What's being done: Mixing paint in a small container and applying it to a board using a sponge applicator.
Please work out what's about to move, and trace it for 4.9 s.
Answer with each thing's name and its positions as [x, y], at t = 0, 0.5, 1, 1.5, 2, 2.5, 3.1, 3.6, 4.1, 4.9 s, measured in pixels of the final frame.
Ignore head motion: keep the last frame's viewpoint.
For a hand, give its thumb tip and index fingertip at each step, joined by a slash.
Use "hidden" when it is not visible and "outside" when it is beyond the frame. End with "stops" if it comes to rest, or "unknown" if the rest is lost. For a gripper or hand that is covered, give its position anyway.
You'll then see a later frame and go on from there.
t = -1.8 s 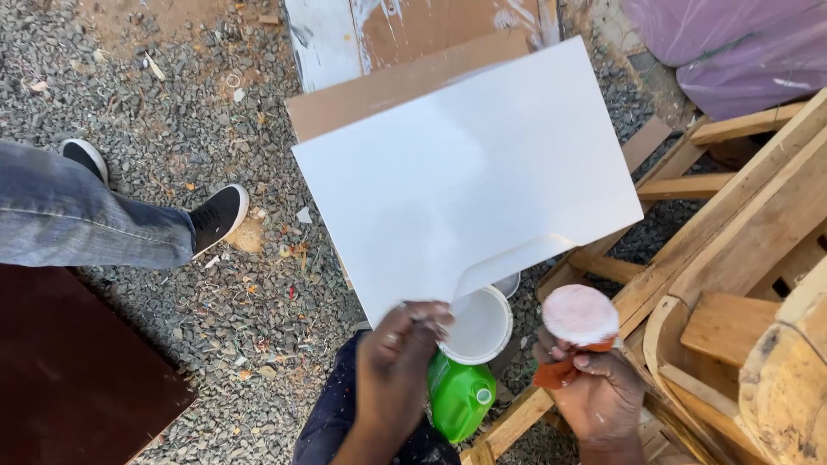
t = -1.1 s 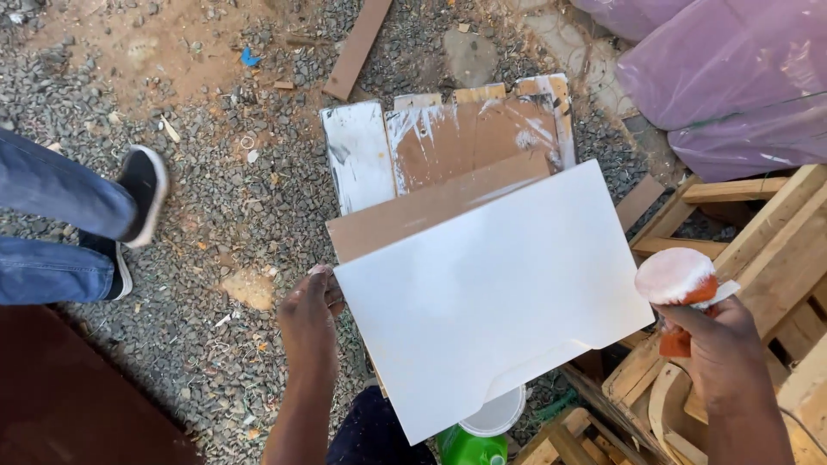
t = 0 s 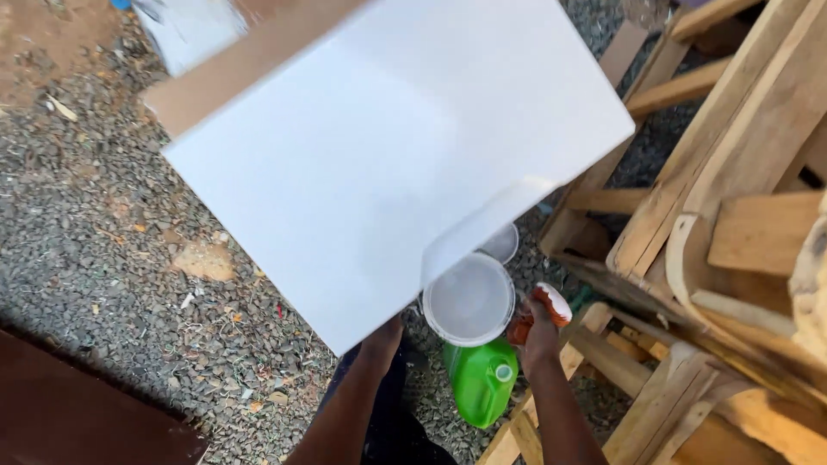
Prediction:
orange and white sponge applicator: [549, 307] [542, 314] [603, 289] [553, 294] [459, 255] [454, 259] [483, 335] [446, 405] [245, 385] outside
white plastic bucket: [469, 300] [475, 301] [535, 255] [514, 253] [514, 253] [514, 253] [514, 253] [514, 253] [514, 253] hidden
metal can of brown paint: hidden [444, 272] [444, 272] [444, 272] [443, 279] [436, 293] [449, 287] [395, 329] [175, 349] outside
round metal can lid: hidden hidden [453, 275] [453, 275] [450, 277] [444, 288] [459, 303] [411, 364] [198, 359] outside
left hand: [408, 304]/[401, 303] [430, 289]/[428, 287] [494, 244]/[501, 234] [455, 236]/[455, 230] [429, 233]/[426, 239] [435, 246]/[434, 251] [414, 307]/[415, 297] [366, 364]/[354, 346] [163, 406]/[172, 386] outside
right hand: [529, 299]/[522, 310] [525, 306]/[526, 309] [585, 277]/[580, 284] [525, 290]/[527, 286] [466, 267]/[470, 250] [451, 271]/[466, 259] [490, 329]/[494, 319] [459, 402]/[456, 388] [245, 378]/[248, 361] outside

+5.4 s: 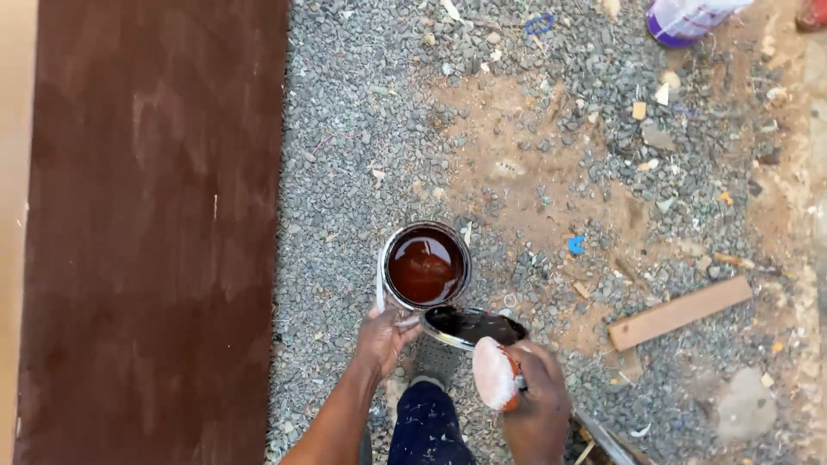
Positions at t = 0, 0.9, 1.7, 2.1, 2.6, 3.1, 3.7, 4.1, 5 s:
orange and white sponge applicator: [496, 375] [520, 272] [516, 280] [532, 295] [568, 340] [608, 371] [641, 388] [624, 412] [554, 432]
metal can of brown paint: [425, 266] [394, 175] [381, 182] [390, 183] [404, 214] [414, 240] [415, 242] [413, 259] [377, 317]
round metal can lid: [473, 328] [444, 212] [441, 210] [450, 218] [479, 259] [515, 290] [545, 302] [526, 335] [474, 379]
left hand: [400, 310]/[387, 306] [382, 230]/[379, 225] [363, 237]/[353, 238] [366, 245]/[358, 240] [381, 282]/[360, 269] [389, 310]/[375, 281] [393, 311]/[375, 281] [394, 330]/[388, 298] [370, 379]/[365, 351]
right hand: [497, 383]/[510, 347] [519, 279]/[531, 235] [512, 284]/[523, 248] [514, 291]/[538, 262] [539, 336]/[573, 306] [588, 374]/[611, 352] [616, 382]/[649, 367] [609, 405]/[634, 382] [544, 439]/[546, 408]

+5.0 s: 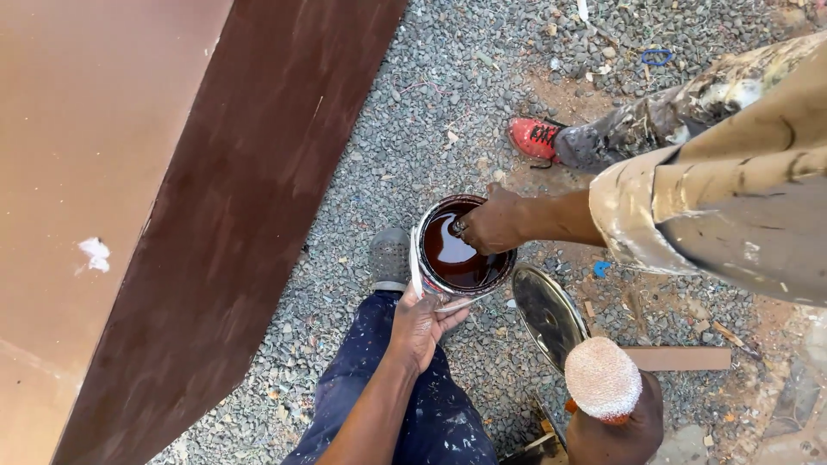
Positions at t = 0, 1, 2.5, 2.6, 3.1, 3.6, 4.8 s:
orange and white sponge applicator: [602, 380] [503, 409] outside outside outside [447, 450] outside
metal can of brown paint: [465, 247] [433, 252] [400, 345] [400, 349] [386, 353] [418, 318] [422, 282]
round metal can lid: [552, 319] [461, 336] outside outside outside [437, 409] outside
left hand: [442, 294]/[435, 273] [374, 303]/[361, 282] [334, 449]/[339, 407] [332, 458]/[336, 418] [330, 457]/[318, 415] [386, 373]/[379, 351] outside
right hand: [589, 383]/[602, 360] [491, 404]/[495, 400] outside outside outside [435, 451]/[450, 443] outside

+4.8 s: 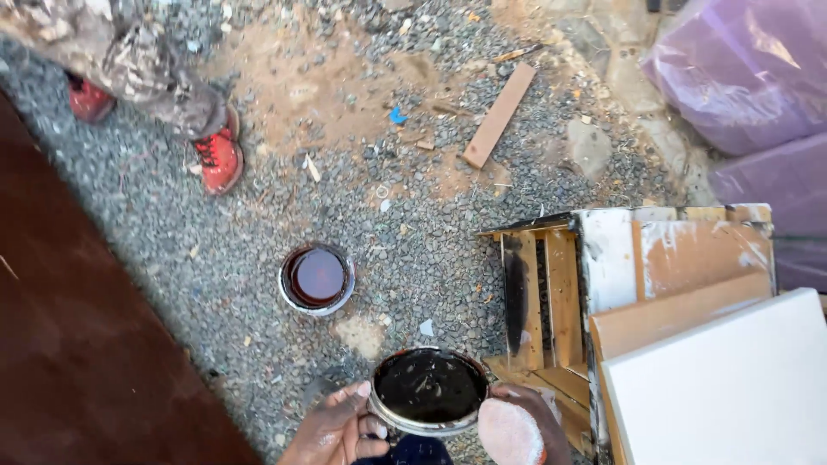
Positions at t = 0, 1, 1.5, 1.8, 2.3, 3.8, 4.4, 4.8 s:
orange and white sponge applicator: [512, 433] [471, 215] [528, 14] [508, 2] outside [479, 141] [419, 290] [442, 344]
round metal can lid: [430, 390] [474, 178] outside outside outside [467, 98] [407, 225] [430, 283]
wooden stirring stick: [514, 54] [514, 54] [514, 54] [514, 54] [516, 55] [567, 49] [534, 124] [547, 163]
left hand: [366, 389]/[386, 393] [451, 214]/[457, 214] outside/[516, 2] outside outside [455, 127]/[459, 129] [399, 262]/[411, 261] [424, 316]/[430, 324]
right hand: [501, 435]/[497, 390] [481, 216]/[474, 210] outside/[561, 17] [533, 13]/[531, 21] [506, 39]/[508, 52] [554, 28]/[545, 44] [501, 128]/[511, 131] [503, 182]/[520, 170]

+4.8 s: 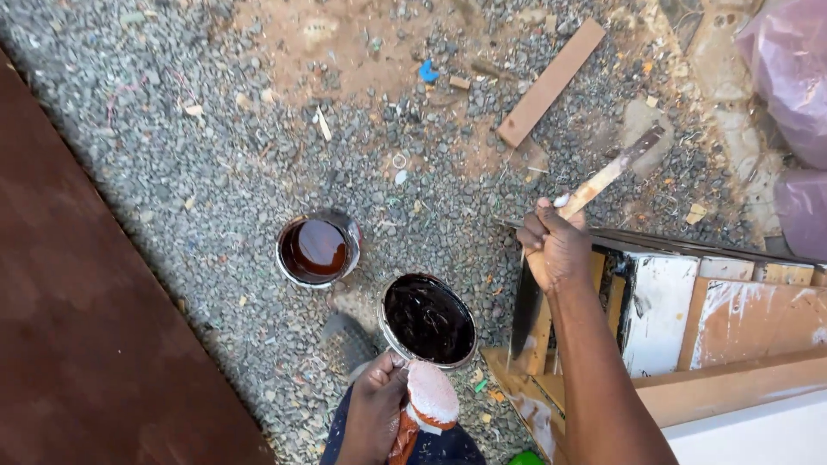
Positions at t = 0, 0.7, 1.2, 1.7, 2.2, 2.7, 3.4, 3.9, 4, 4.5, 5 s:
orange and white sponge applicator: [430, 399] [426, 416] [345, 403] [323, 369] [320, 357] [324, 353] [313, 355] [312, 353] [315, 355] [304, 351] [308, 352]
round metal can lid: [428, 320] [412, 343] [324, 352] [301, 331] [296, 322] [300, 319] [288, 323] [286, 323] [289, 324] [280, 320] [282, 322]
wooden stirring stick: [597, 183] [510, 203] [385, 263] [304, 266] [302, 269] [313, 267] [294, 254] [288, 267] [302, 232] [317, 236] [311, 253]
left hand: [414, 359]/[420, 371] [404, 382]/[413, 385] [325, 385]/[332, 388] [305, 352]/[304, 366] [303, 347]/[297, 359] [297, 348]/[297, 343] [287, 350]/[287, 346] [283, 349]/[282, 349] stops
right hand: [537, 209]/[562, 193] [504, 235]/[502, 220] [390, 264]/[395, 263] [309, 264]/[313, 274] [302, 260]/[305, 273] [321, 262]/[313, 269] [309, 254]/[296, 250] [294, 256]/[277, 260] [296, 252]/[283, 257] [316, 265]/[308, 264] [302, 245]/[299, 249]

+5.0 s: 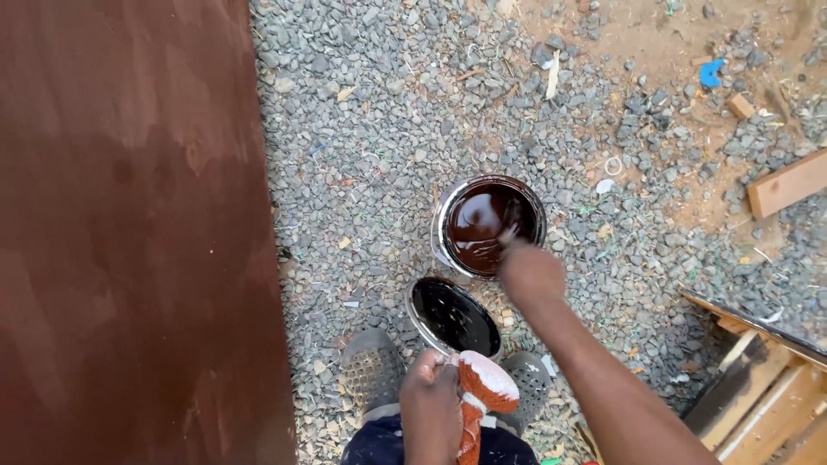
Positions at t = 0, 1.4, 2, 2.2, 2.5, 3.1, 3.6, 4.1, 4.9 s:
orange and white sponge applicator: [486, 385] [480, 387] [473, 380] [474, 379] [469, 377] [479, 382] [486, 398] [484, 414] [530, 436]
round metal can lid: [454, 319] [446, 319] [440, 316] [444, 316] [438, 315] [446, 316] [453, 333] [450, 348] [496, 362]
wooden stirring stick: [508, 236] [510, 197] [500, 250] [522, 213] [507, 248] [495, 206] [518, 214] [538, 272] [540, 278]
left hand: [448, 359]/[424, 348] [434, 367]/[425, 371] [438, 357]/[449, 370] [438, 349]/[443, 371] [434, 348]/[436, 372] [440, 360]/[427, 359] [447, 376]/[424, 363] [451, 391]/[444, 384] [498, 412]/[471, 389]
right hand: [524, 225]/[508, 226] [519, 230]/[492, 210] [527, 224]/[512, 207] [520, 249]/[501, 242] [498, 266]/[488, 275] [506, 232]/[486, 230] [510, 242]/[489, 235] [581, 299]/[563, 292] [581, 303]/[564, 290]

